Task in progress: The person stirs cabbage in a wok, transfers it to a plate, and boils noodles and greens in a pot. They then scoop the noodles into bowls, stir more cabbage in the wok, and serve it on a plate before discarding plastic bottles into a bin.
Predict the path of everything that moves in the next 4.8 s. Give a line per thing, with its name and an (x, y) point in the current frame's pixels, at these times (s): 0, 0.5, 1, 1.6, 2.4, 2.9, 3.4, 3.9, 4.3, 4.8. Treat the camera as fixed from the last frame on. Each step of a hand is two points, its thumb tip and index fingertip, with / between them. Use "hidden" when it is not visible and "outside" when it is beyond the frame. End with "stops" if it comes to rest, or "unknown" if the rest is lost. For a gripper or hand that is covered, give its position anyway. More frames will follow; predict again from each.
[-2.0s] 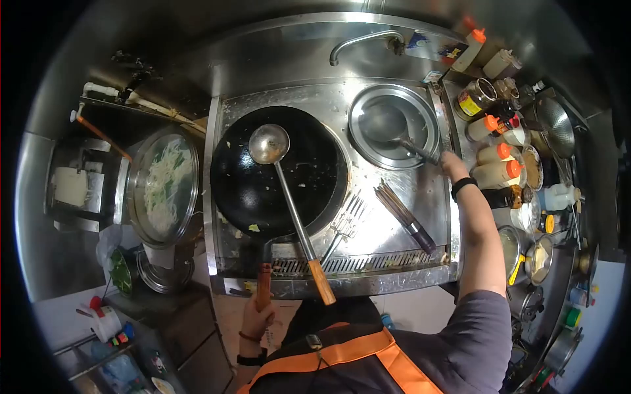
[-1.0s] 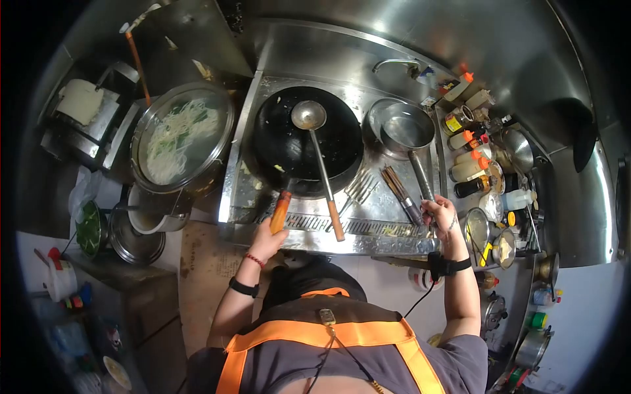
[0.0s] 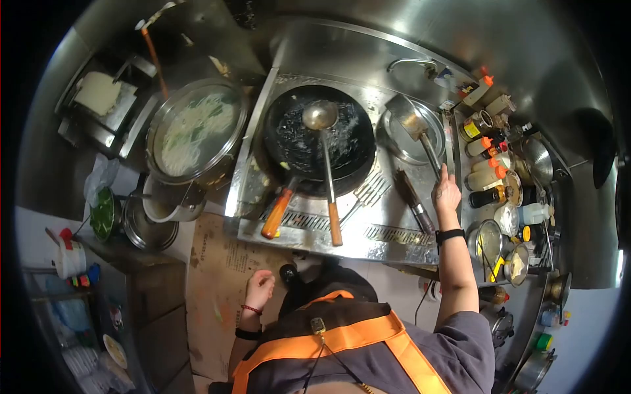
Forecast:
black wok with wooden handle: (319, 135) (319, 135) (319, 135) (315, 133) (303, 137) stops
long steel ladle with wooden grip: (326, 165) (327, 171) (309, 184) (304, 176) (242, 195) (245, 219) (249, 221) (253, 220) (255, 213) (262, 211)
bamboo wok brush: (413, 202) (411, 194) (398, 159) (339, 144) (333, 152) (335, 150) (337, 147) (339, 144) (303, 155) (297, 175)
left hand: (273, 277)/(271, 273) (325, 219)/(347, 218) (296, 232)/(307, 226) (271, 216)/(290, 214) (242, 294)/(232, 274) (259, 305)/(250, 286) (262, 299)/(255, 289) (258, 292)/(254, 276) (260, 287)/(257, 270) (262, 276)/(254, 264)
right hand: (442, 182)/(444, 165) (425, 210)/(431, 193) (413, 191)/(419, 176) (355, 152)/(351, 138) (336, 164)/(336, 156) (216, 259)/(214, 249) (224, 252)/(221, 241) (351, 152)/(351, 140) (320, 166)/(321, 151) (317, 182)/(321, 173)

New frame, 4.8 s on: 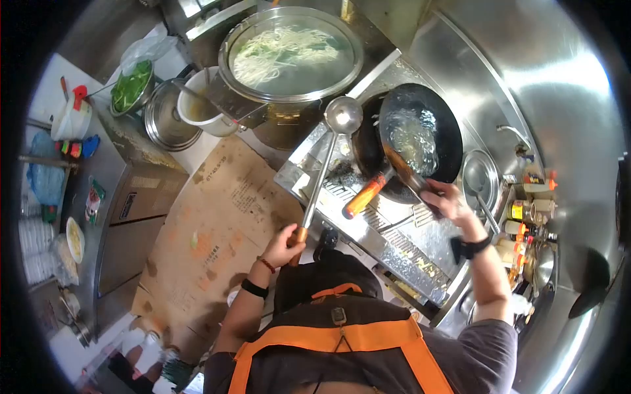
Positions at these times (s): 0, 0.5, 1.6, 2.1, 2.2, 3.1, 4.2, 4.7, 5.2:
black wok with wooden handle: (420, 140) (423, 135) (448, 152) (478, 176) (479, 181) (413, 151) (393, 148) stops
bamboo wok brush: (409, 175) (410, 167) (464, 248) (455, 249) (451, 248) (421, 270) hidden hidden hidden
left hand: (302, 245)/(298, 228) (358, 196)/(367, 198) (392, 237)/(391, 225) (410, 255)/(409, 237) (409, 254)/(409, 237) (395, 224)/(392, 228) (151, 269)/(148, 265) (87, 251)/(89, 250) (76, 250)/(75, 252)
right hand: (424, 193)/(425, 185) (424, 191)/(426, 180) (462, 274)/(458, 267) (444, 255)/(437, 254) (440, 258)/(438, 255) (317, 247)/(307, 242) (349, 196)/(357, 181) (234, 134)/(226, 116) (106, 130)/(102, 127)

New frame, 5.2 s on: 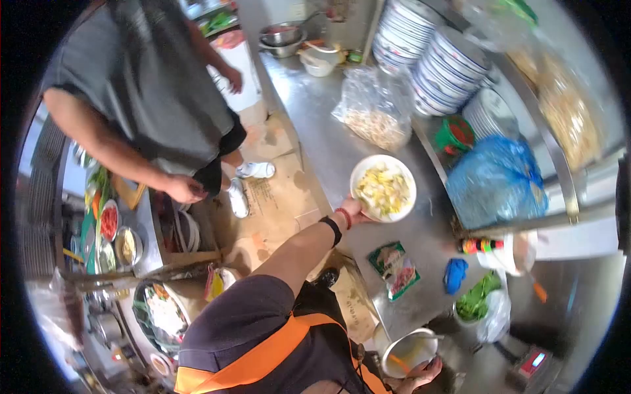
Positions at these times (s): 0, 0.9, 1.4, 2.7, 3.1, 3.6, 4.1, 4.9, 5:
white plate of cooked cabbage: (383, 188) (191, 166) (162, 121) (129, 50) hidden hidden hidden hidden hidden
green seasoning packet: (393, 269) (393, 269) (393, 269) (393, 269) (393, 269) (393, 269) (396, 265) (414, 142) (411, 143)
left hand: (368, 209)/(368, 188) (172, 195)/(176, 176) (120, 144)/(129, 134) (159, 147)/(163, 146) (160, 122)/(163, 122) (197, 96)/(201, 98) (262, 110)/(265, 113) (243, 121)/(247, 123) (231, 124)/(235, 126)
right hand: (430, 363)/(438, 358) (287, 177)/(285, 164) (248, 156)/(246, 149) (274, 170)/(280, 168) (221, 145)/(230, 140) (243, 189)/(263, 191) (384, 268)/(406, 256) (403, 140)/(416, 139) (409, 146)/(421, 150)

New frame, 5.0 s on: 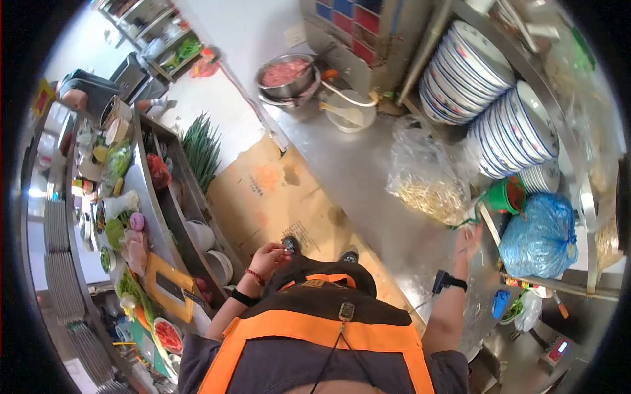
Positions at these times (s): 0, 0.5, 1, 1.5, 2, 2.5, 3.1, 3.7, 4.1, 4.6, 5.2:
white bowl with blue rim: (537, 118) (537, 118) (537, 118) (533, 125) (534, 125) (540, 134) (516, 299) (482, 333) (471, 333) hidden hidden
white bowl with blue rim: hidden hidden hidden (523, 134) (525, 136) (526, 145) (491, 283) (461, 285) (458, 285) hidden hidden
left hand: (282, 249)/(286, 247) (225, 225)/(226, 222) (246, 197)/(248, 201) (308, 236)/(309, 239) (384, 184)/(388, 188) (508, 141)/(523, 143) (483, 299)/(495, 254) (449, 286)/(449, 278) (344, 259)/(347, 254) (203, 208)/(210, 213) (156, 159)/(159, 158)
right hand: (471, 227)/(480, 222) (386, 233)/(391, 233) (489, 193)/(495, 191) (542, 152)/(541, 158) (548, 155)/(545, 158) (547, 178)/(545, 179) (486, 313)/(488, 303) (458, 342)/(462, 343) (412, 317)/(407, 321) (261, 178)/(263, 171) (172, 117)/(175, 120)

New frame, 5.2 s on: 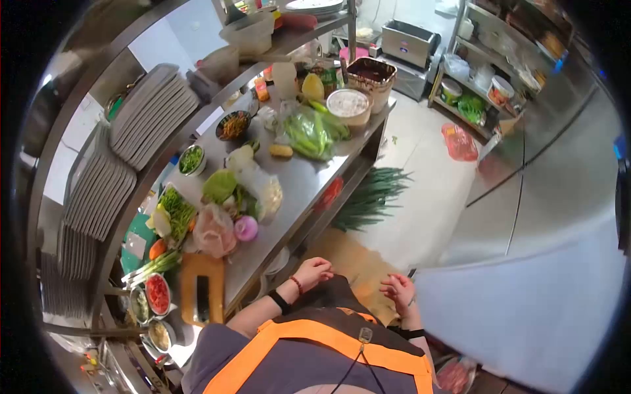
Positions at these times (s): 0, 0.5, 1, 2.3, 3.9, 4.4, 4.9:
black patterned plate of stir-fry: (234, 125) (234, 125) (234, 125) (234, 125) (234, 125) (224, 115) (210, 77)
left hand: (328, 264)/(331, 266) (429, 157)/(429, 159) (465, 92)/(465, 94) (365, 23)/(365, 24) (221, 91)/(220, 94) (223, 109)/(226, 116) (223, 72)/(223, 76)
right hand: (392, 277)/(390, 275) (444, 191)/(436, 185) (480, 91)/(478, 91) (381, 14)/(379, 12) (284, 51)/(284, 53) (266, 52)/(265, 55) (279, 44)/(279, 46)

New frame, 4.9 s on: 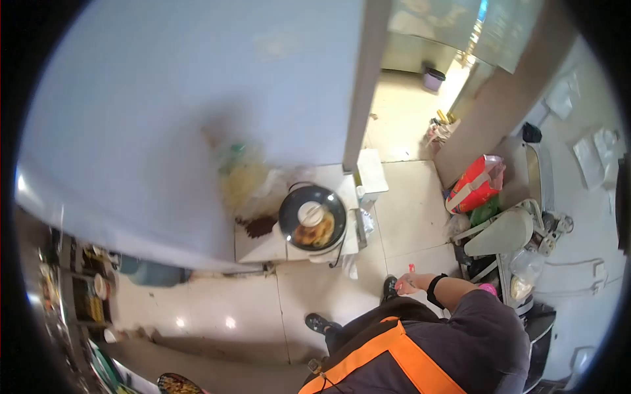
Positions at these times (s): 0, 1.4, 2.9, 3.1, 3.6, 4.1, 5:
black patterned plate of stir-fry: (180, 385) (430, 71) (399, 21) (402, 20) (420, 24) (460, 37) (476, 41)
clear plastic takeaway box: hidden hidden (410, 24) (411, 25) (446, 28) (484, 51) (503, 61)
pale green door curtain: (458, 28) (496, 28) hidden hidden hidden hidden hidden
left hand: (208, 387)/(207, 389) (432, 75)/(424, 71) (400, 21)/(396, 20) (401, 19)/(398, 19) (415, 21)/(414, 22) (456, 34)/(456, 35) (475, 40)/(473, 40)
right hand: (403, 290)/(400, 286) (489, 48)/(498, 47) (414, 25)/(420, 30) (419, 27)/(420, 30) (452, 29)/(452, 31) (490, 53)/(489, 55) (506, 61)/(505, 63)

